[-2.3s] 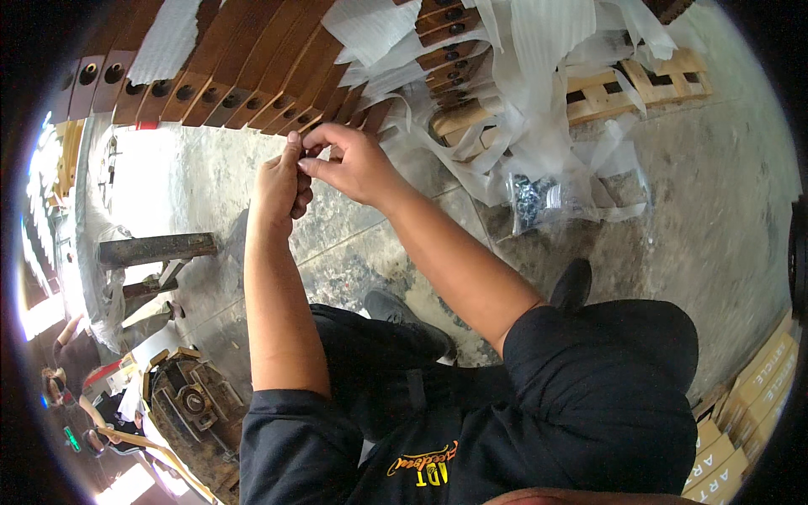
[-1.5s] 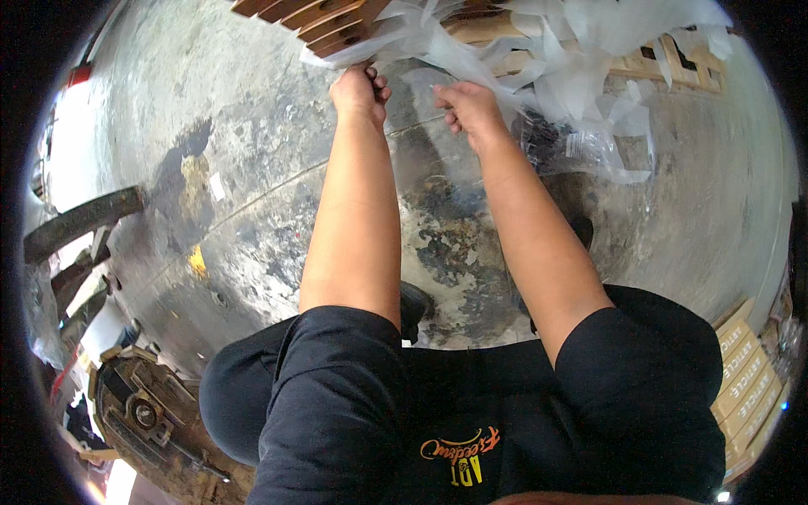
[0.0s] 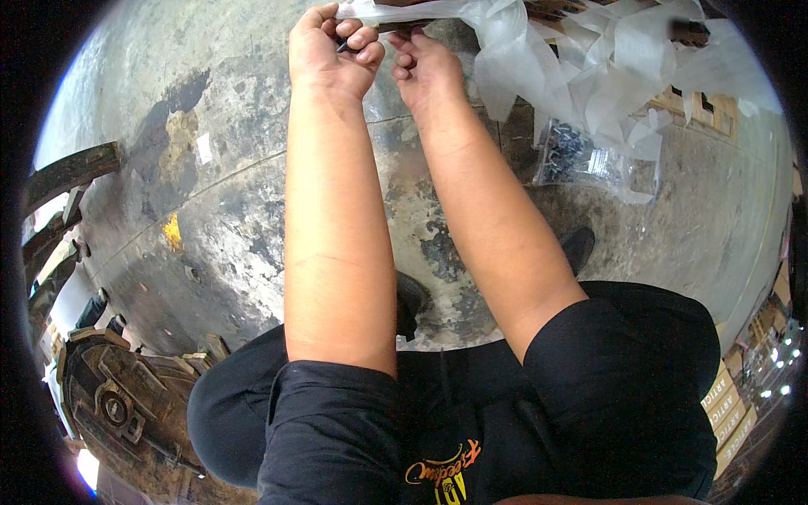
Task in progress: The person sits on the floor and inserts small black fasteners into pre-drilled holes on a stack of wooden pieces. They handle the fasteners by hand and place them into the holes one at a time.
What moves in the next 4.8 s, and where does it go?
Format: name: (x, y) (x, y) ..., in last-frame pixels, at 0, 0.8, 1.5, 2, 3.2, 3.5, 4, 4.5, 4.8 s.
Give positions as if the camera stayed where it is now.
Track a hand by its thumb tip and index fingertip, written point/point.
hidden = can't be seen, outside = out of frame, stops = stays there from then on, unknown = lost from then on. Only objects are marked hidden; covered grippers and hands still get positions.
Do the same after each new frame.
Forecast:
white foam wrapping strip: (385, 11) (398, 50) (399, 33) (392, 27) (406, 87) (366, 74) (409, 74) (407, 48) (407, 48)
left hand: (333, 4)/(336, 17) (375, 31)/(368, 51) (418, 28)/(408, 36) (421, 22)/(413, 30) (379, 65)/(370, 74) (353, 73)/(311, 84) (388, 93)/(356, 82) (385, 51)/(384, 30) (383, 49)/(392, 32)
right hand: (415, 29)/(408, 29) (421, 25)/(405, 30) (414, 35)/(400, 42) (415, 41)/(412, 48) (490, 70)/(463, 74) (397, 88)/(394, 109) (451, 2)/(443, 10) (433, 36)/(428, 38) (412, 27)/(410, 33)

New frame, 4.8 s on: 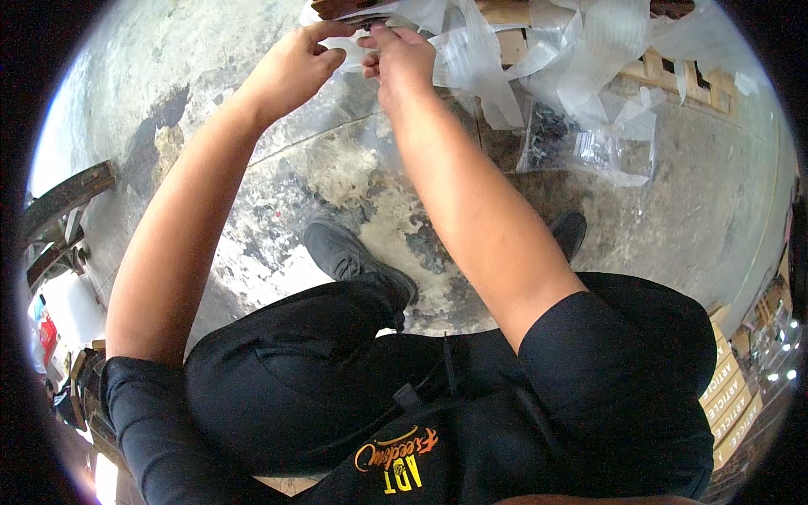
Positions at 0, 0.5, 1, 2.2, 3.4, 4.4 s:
handful of small black fasteners: hidden hidden hidden (298, 80) (295, 83) (292, 99)
left hand: (339, 53)/(349, 33) (326, 65)/(333, 40) (330, 54)/(332, 29) (312, 59)/(328, 59) (309, 56)/(326, 61) (315, 54)/(321, 84)

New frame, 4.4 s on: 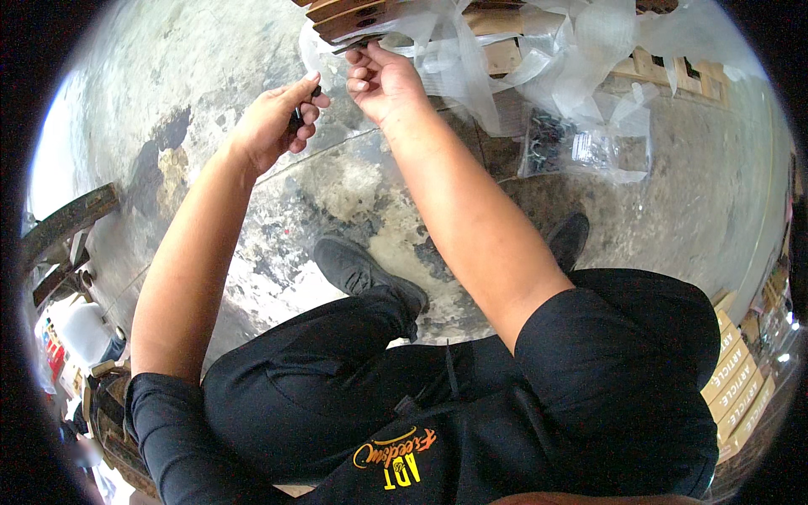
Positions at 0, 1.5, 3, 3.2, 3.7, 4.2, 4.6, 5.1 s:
handful of small black fasteners: (297, 119) (333, 113) (313, 121) stops
small black fastener: hidden (353, 77) (369, 38) (365, 38) (363, 41) (361, 40) (366, 39) (368, 39)
left hand: (317, 74)/(323, 103) (354, 63)/(351, 99) (330, 77)/(342, 103) stops
right hand: (377, 37)/(359, 47) (353, 81)/(362, 79) (376, 30)/(365, 41) (374, 32)/(366, 42) (367, 35)/(358, 45) (373, 34)/(366, 42) (382, 35)/(360, 46) (382, 32)/(365, 43)

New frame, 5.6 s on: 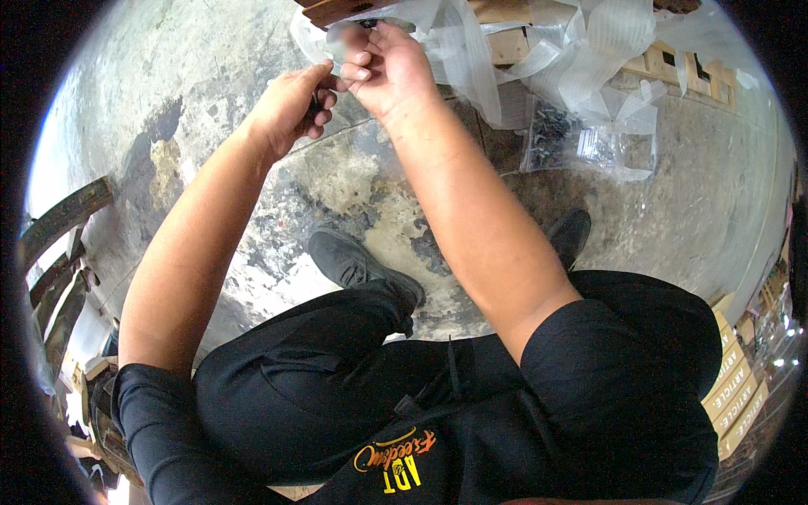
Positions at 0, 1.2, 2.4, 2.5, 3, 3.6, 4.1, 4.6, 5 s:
handful of small black fasteners: (314, 106) (311, 106) (312, 98) (312, 99) (317, 93) (320, 91) (317, 89) stops
left hand: (332, 62)/(336, 87) (328, 62)/(341, 86) (326, 73)/(344, 79) (326, 73)/(343, 79) (331, 67)/(352, 73) (331, 71)/(345, 70) stops
right hand: (382, 19)/(361, 25) (379, 17)/(361, 29) (379, 22)/(367, 32) (378, 22)/(365, 31) (379, 16)/(368, 27) (381, 18)/(371, 29) (375, 18)/(369, 29) stops

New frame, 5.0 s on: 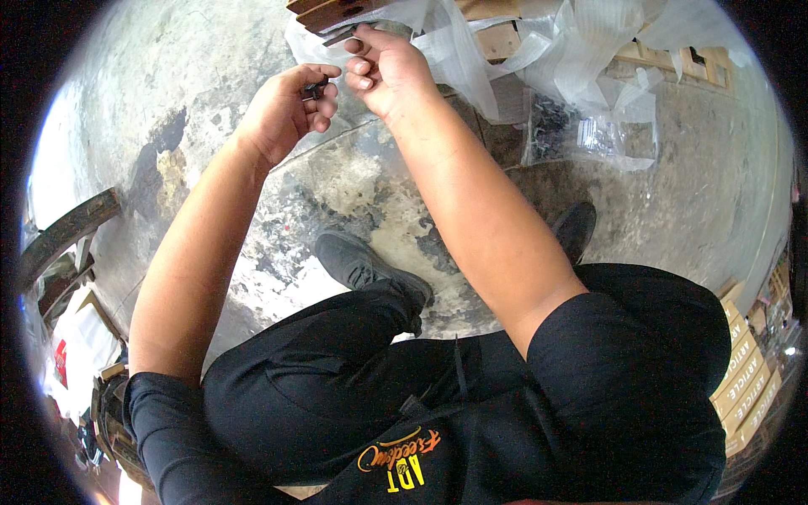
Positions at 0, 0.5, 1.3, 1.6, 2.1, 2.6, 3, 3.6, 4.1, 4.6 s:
handful of small black fasteners: (313, 91) (311, 93) (311, 104) (309, 108) (306, 109) (305, 109) (313, 99) (314, 96) (312, 93) (308, 90)
small black fastener: hidden (330, 76) (351, 31) (357, 14) (353, 16) (357, 14) (353, 16) (352, 16) (356, 13) (342, 21)
left hand: (320, 68)/(340, 71) (325, 69)/(342, 73) (326, 43)/(343, 81) (320, 54)/(339, 86) (316, 54)/(332, 85) (316, 52)/(322, 84) (323, 48)/(323, 79) (323, 47)/(326, 80) (322, 50)/(331, 76) (320, 51)/(325, 81)
right hand: (365, 26)/(362, 33) (359, 27)/(352, 37) (353, 36)/(354, 45) (368, 7)/(362, 17) (365, 8)/(359, 20) (372, 6)/(342, 25) (364, 7)/(346, 23) (367, 6)/(348, 23) (369, 4)/(341, 19) (359, 8)/(341, 20)

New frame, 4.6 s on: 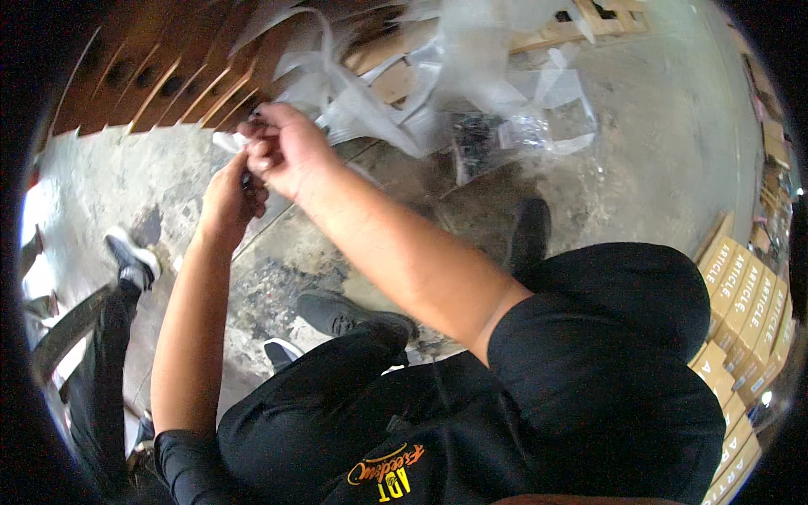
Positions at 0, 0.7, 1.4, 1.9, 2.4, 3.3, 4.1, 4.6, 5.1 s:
handful of small black fasteners: (247, 181) (254, 182) (253, 184) (252, 186) (255, 184) (257, 181) (261, 188) stops
left hand: (248, 145)/(259, 169) (252, 146)/(266, 162) (249, 147)/(265, 164) (249, 150)/(265, 166) (251, 149)/(264, 167) (266, 172)/(274, 159) (271, 169)/(278, 157) stops
right hand: (265, 101)/(254, 116) (272, 105)/(258, 123) (272, 100)/(260, 117) (270, 103)/(258, 118) (269, 103)/(266, 115) (273, 103)/(258, 120) (270, 101)/(252, 116) (268, 106)/(252, 115) (262, 169)/(266, 161)

